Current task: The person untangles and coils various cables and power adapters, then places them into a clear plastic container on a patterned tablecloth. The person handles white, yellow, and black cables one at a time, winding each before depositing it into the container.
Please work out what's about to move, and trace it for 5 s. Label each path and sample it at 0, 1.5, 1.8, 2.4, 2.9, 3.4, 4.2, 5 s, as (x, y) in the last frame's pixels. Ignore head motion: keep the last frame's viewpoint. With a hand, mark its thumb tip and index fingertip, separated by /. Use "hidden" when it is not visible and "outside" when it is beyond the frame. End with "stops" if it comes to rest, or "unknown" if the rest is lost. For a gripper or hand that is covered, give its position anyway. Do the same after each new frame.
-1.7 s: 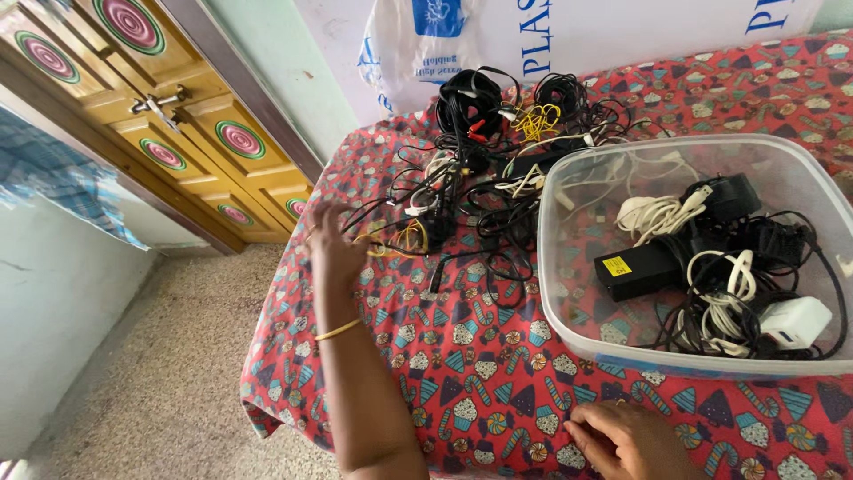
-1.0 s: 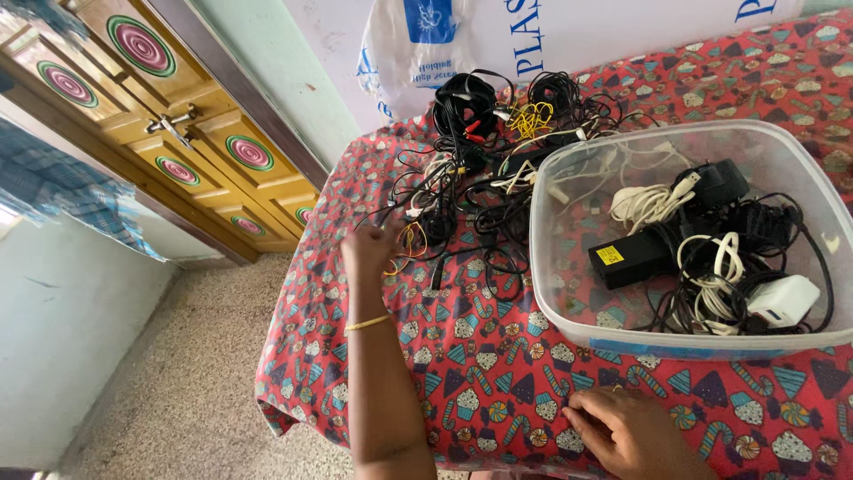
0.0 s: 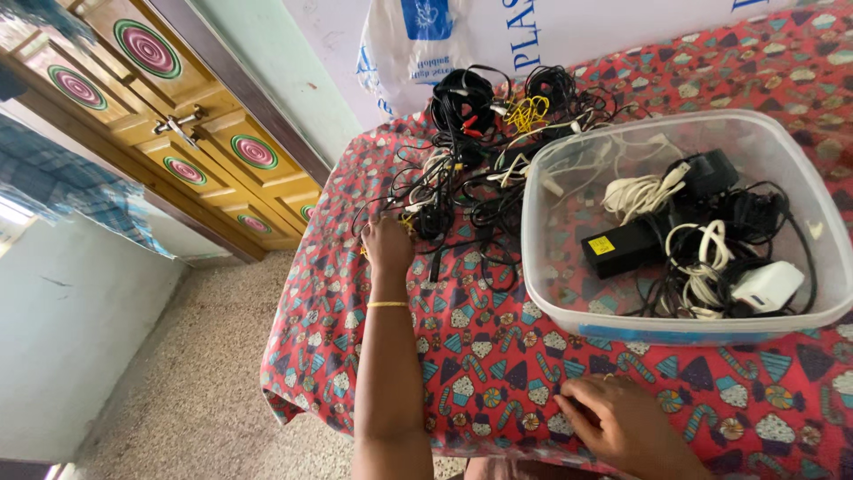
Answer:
thin yellow cable with green connectors: (395, 229) (698, 418) (615, 353) (521, 350) (481, 327) (498, 349) (474, 342) (473, 359)
left hand: (409, 235)/(396, 230) outside/(621, 422) (491, 337)/(498, 338) (326, 288)/(320, 293) (597, 406)/(571, 351) (567, 396)/(566, 393) (540, 363)/(551, 367) (566, 401)/(555, 396)
right hand: (563, 406)/(563, 389) (704, 358)/(669, 372) (801, 332)/(785, 374) (701, 342)/(677, 350) (665, 334)/(634, 335) (701, 362)/(698, 331) (616, 448)/(610, 475) (583, 408)/(559, 414)

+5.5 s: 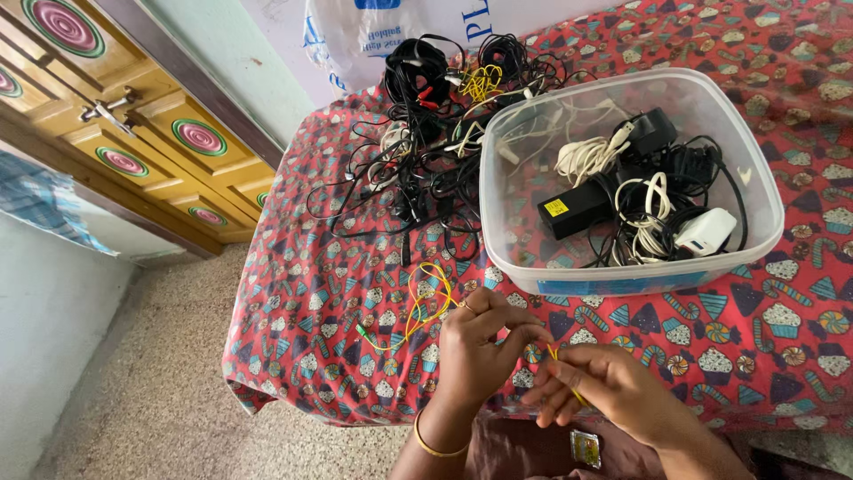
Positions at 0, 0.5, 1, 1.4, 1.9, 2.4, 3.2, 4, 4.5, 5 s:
thin yellow cable with green connectors: (450, 315) (479, 354) (506, 341) (517, 337) (543, 350) (560, 355) (609, 336) (554, 361) (609, 345) (630, 330)
left hand: (541, 326)/(536, 325) (562, 401)/(561, 381) (533, 321)/(530, 318) (553, 350)/(563, 341) (547, 347)/(549, 346) (544, 316)/(547, 314) (615, 419)/(608, 391) (533, 320)/(532, 316) (481, 320)/(504, 308) (325, 305)/(336, 272)
right hand: (562, 363)/(542, 377) (592, 308)/(566, 317) (556, 357)/(537, 375) (605, 319)/(585, 324) (560, 338)/(544, 350) (580, 342)/(574, 374) (654, 284)/(615, 288) (561, 351)/(535, 372) (660, 343)/(653, 379) (755, 326)/(739, 353)

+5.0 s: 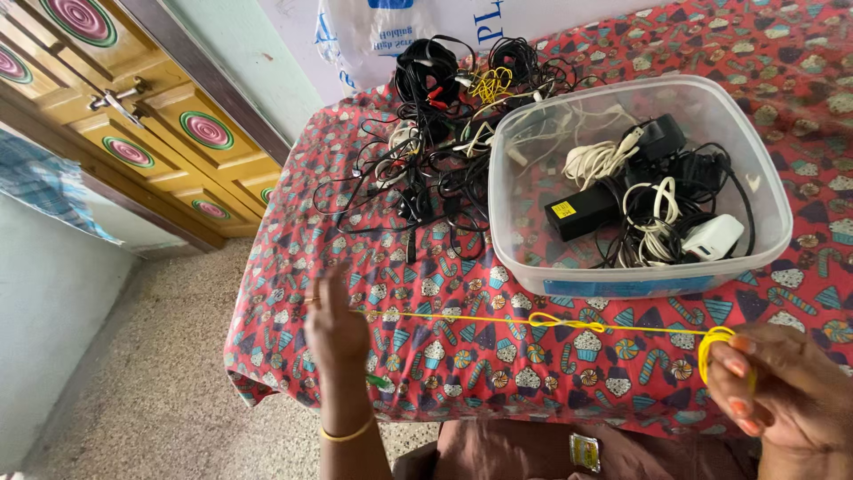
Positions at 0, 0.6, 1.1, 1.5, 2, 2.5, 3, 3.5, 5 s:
thin yellow cable with green connectors: (633, 336) (594, 342) (567, 336) (530, 343) (557, 344) (533, 347) (550, 343) (549, 356) (570, 333)
left hand: (330, 298)/(342, 266) (422, 366)/(410, 297) (564, 356)/(554, 346) (521, 339)/(521, 339) (539, 332)/(537, 338) (508, 328)/(520, 327) (534, 354)/(536, 356) (535, 338)/(534, 332) (551, 356)/(542, 348)
right hand: (758, 338)/(742, 364) (636, 334)/(623, 361) (588, 303)/(566, 324) (539, 318)/(529, 329) (569, 327)/(545, 345) (533, 331)/(514, 331) (560, 321)/(535, 327) (546, 335)/(523, 344) (588, 302)/(557, 310)

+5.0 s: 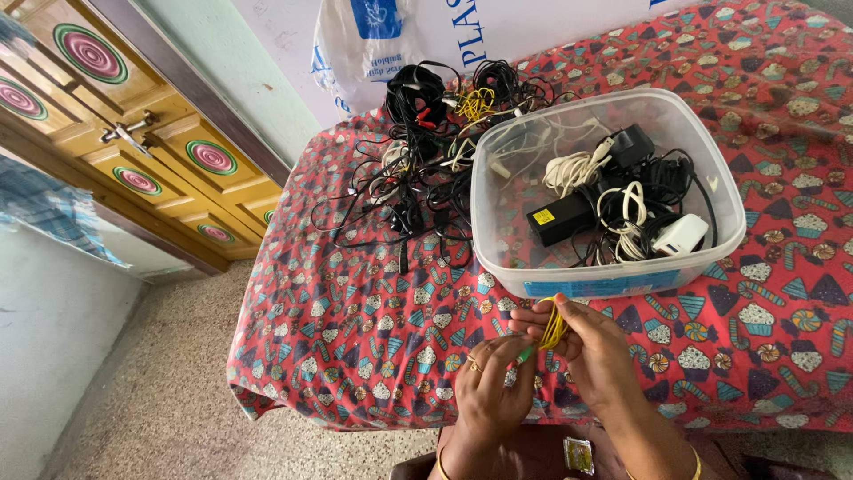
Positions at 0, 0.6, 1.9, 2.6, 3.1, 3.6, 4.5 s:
thin yellow cable with green connectors: (549, 327) (537, 328) (538, 344) (563, 363) (557, 352) (555, 348) (534, 338)
left hand: (532, 348)/(521, 340) (508, 340)/(501, 329) (524, 342)/(515, 336) (553, 361)/(558, 355) (555, 357)/(563, 358) (545, 357)/(547, 356) (538, 343)/(535, 335)
right hand: (567, 298)/(538, 307) (558, 305)/(525, 311) (536, 417)/(537, 351) (587, 350)/(573, 326) (572, 338)/(565, 327) (571, 334)/(556, 317) (555, 324)/(539, 316)

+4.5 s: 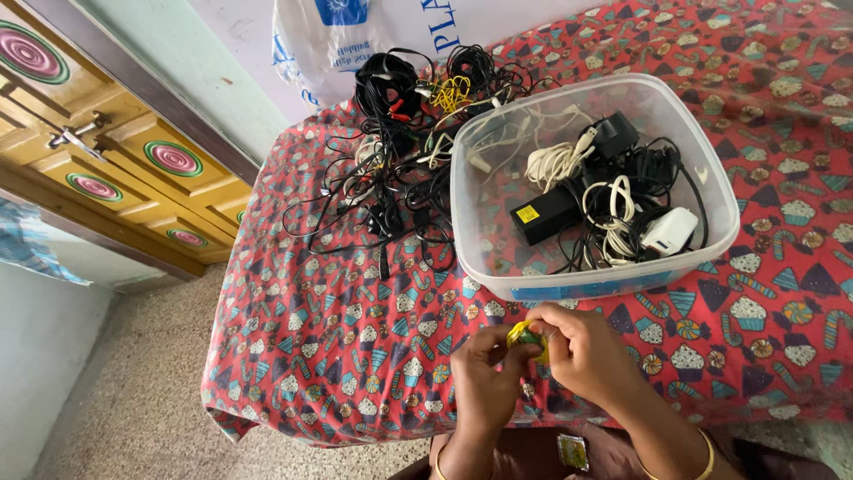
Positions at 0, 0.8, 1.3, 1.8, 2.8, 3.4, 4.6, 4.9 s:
thin yellow cable with green connectors: (526, 341) (558, 240) (625, 144) (622, 145) (618, 153) stops
black power cord: (426, 247) (426, 247) (426, 247) (426, 247) (426, 247) (434, 226) (277, 297) (390, 304)
left hand: (532, 347)/(528, 339) (539, 260)/(544, 250) (607, 151)/(608, 146) (597, 145)/(614, 139) (422, 235)/(424, 225) (422, 253)/(425, 252) outside/(70, 279) (132, 280)/(130, 279)
right hand: (548, 326)/(531, 319) (549, 319)/(534, 323) (531, 341)/(531, 348) (533, 341)/(535, 350) (566, 320)/(557, 333) (591, 310)/(581, 317) (487, 296)/(477, 276) (531, 310)/(529, 290)

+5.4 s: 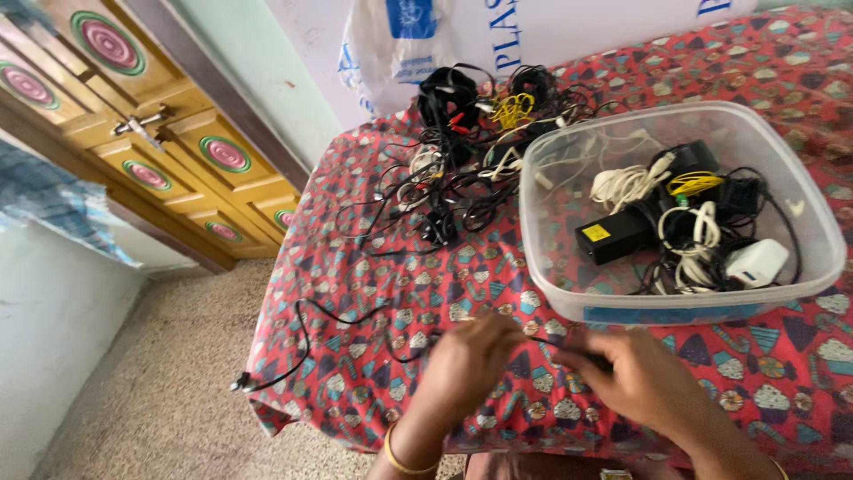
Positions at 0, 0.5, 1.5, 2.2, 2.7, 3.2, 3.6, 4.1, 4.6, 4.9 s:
black power cord: (407, 340) (433, 348) (456, 345) (459, 386) (567, 387) (577, 378) (588, 386) (608, 387) (637, 370) (633, 371)
left hand: (519, 334)/(521, 331) (553, 368)/(554, 369) (569, 406)/(558, 387) (545, 347)/(534, 337) (587, 409)/(578, 379) (538, 420)/(543, 397) (549, 342)/(559, 347) (592, 355)/(599, 336) (605, 411)/(592, 397) (623, 374)/(611, 367)
right hand: (561, 363)/(565, 350) (627, 310)/(556, 331) (595, 326)/(582, 356) (561, 365)/(531, 360) (592, 345)/(574, 352) (583, 344)/(572, 342) (576, 375)/(561, 384) (618, 371)/(601, 382) (643, 358)/(629, 353) (608, 366)/(607, 378)

